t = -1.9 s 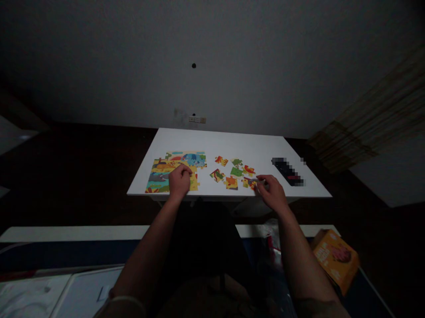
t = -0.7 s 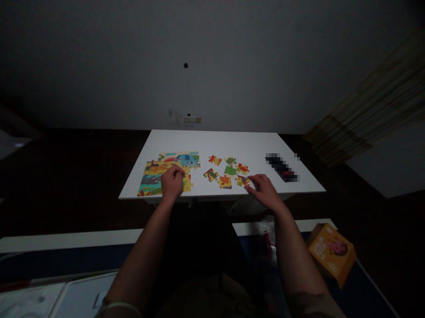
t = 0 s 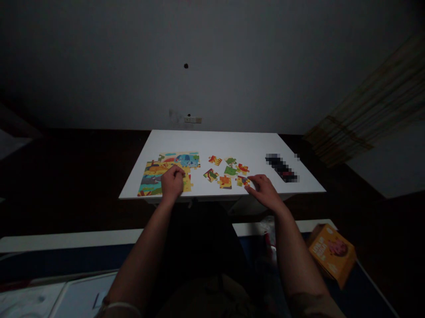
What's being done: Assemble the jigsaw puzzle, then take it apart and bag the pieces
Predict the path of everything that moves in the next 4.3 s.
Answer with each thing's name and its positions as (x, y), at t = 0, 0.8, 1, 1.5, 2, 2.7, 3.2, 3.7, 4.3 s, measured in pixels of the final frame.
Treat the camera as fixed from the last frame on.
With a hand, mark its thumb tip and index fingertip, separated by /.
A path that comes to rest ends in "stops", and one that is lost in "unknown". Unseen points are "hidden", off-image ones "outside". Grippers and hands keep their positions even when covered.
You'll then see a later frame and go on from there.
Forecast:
right hand: (248, 186)/(247, 179) (248, 186)/(247, 178) (248, 187)/(247, 179) (248, 187)/(247, 179) (248, 187)/(247, 179) (248, 184)/(247, 178) (224, 193)/(221, 181) (225, 197)/(219, 192) (229, 192)/(223, 184)

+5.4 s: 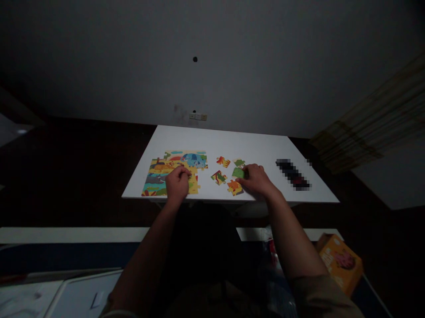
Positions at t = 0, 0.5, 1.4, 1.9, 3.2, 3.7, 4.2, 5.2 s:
left hand: (185, 174)/(189, 176) (186, 174)/(190, 175) (186, 174)/(191, 175) (187, 174)/(191, 176) (189, 174)/(186, 185) (187, 172)/(193, 180) (190, 176)/(184, 187) (188, 175)/(187, 185)
right hand: (239, 179)/(243, 171) (247, 173)/(247, 168) (256, 174)/(257, 170) (253, 176)/(255, 171) (274, 170)/(270, 171) (271, 171)/(268, 173) (252, 167)/(248, 162) (243, 175)/(237, 170)

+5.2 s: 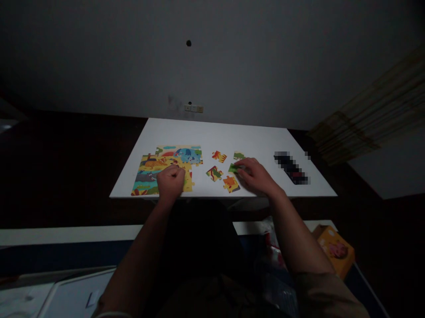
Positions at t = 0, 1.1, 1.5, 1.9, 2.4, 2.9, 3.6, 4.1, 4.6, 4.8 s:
green tree puzzle piece: (238, 156) (238, 156) (238, 156) (238, 156) (238, 156) (238, 156) (238, 156) (238, 156) (237, 157) (228, 151)
left hand: (181, 172)/(179, 183) (181, 171)/(178, 183) (181, 171)/(178, 184) (182, 171)/(177, 184) (182, 167)/(185, 181) (186, 169)/(186, 182) (208, 172)/(204, 158) (205, 172)/(204, 162) stops
right hand: (239, 171)/(233, 166) (219, 178)/(208, 172) (218, 178)/(207, 171) (253, 165)/(247, 163) (266, 167)/(261, 166) (268, 168)/(263, 166) (258, 166)/(254, 164) (248, 167)/(241, 159) (238, 163)/(236, 153) (231, 153)/(227, 149)

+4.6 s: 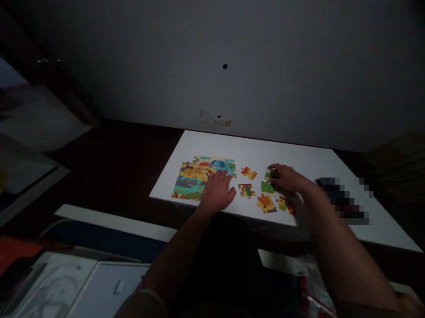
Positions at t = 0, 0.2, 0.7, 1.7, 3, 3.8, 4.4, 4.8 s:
green tree puzzle piece: (270, 175) (260, 168) (191, 156) (189, 159) (194, 158) stops
left hand: (234, 188)/(234, 178) (233, 189)/(233, 178) (235, 191)/(240, 174) (235, 189)/(235, 171) (237, 189)/(236, 176) (233, 186)/(234, 180) (230, 181)/(232, 181) (228, 182)/(232, 182)
right hand: (270, 181)/(268, 171) (263, 170)/(259, 165) (189, 156)/(189, 151) (188, 164)/(187, 162) (295, 183)/(290, 182) (294, 184)/(289, 183) unknown

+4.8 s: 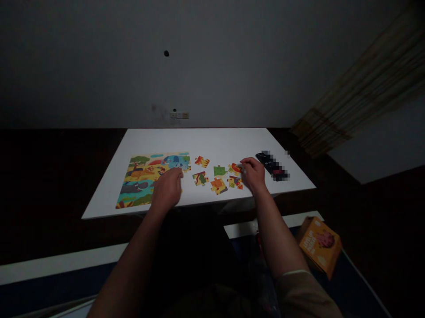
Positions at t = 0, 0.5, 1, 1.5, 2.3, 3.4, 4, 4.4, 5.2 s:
yellow puzzle piece with red arc: (236, 169) (236, 169) (236, 169) (236, 169) (236, 169) (234, 169) (229, 165) (222, 157) (224, 161)
left hand: (178, 177)/(184, 176) (174, 177)/(178, 165) (154, 176)/(160, 163) (164, 183)/(160, 170) stops
right hand: (245, 165)/(241, 163) (247, 166)/(241, 164) (247, 165)/(242, 163) (241, 185)/(242, 177) (239, 188)/(239, 180) (235, 174)/(237, 170) (228, 169)/(224, 159) (223, 155)/(224, 151) (201, 166)/(203, 161)

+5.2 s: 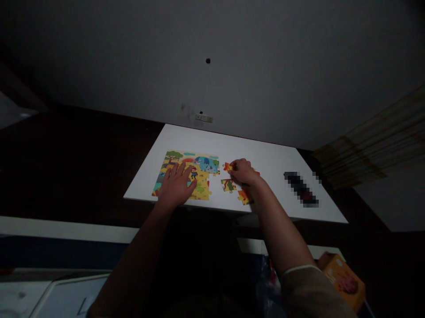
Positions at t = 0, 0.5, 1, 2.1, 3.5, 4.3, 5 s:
yellow puzzle piece with red arc: (254, 172) (254, 174) (254, 173) (221, 176) (212, 182) stops
red and yellow striped puzzle piece: (228, 167) (229, 167) (229, 167) (229, 167) (229, 167) (228, 167) (226, 178)
right hand: (229, 171)/(231, 167) (259, 172)/(257, 169) (256, 179)/(255, 171) (223, 175)/(226, 172) (214, 179)/(215, 176) (229, 172)/(231, 167) (224, 183)/(222, 175)

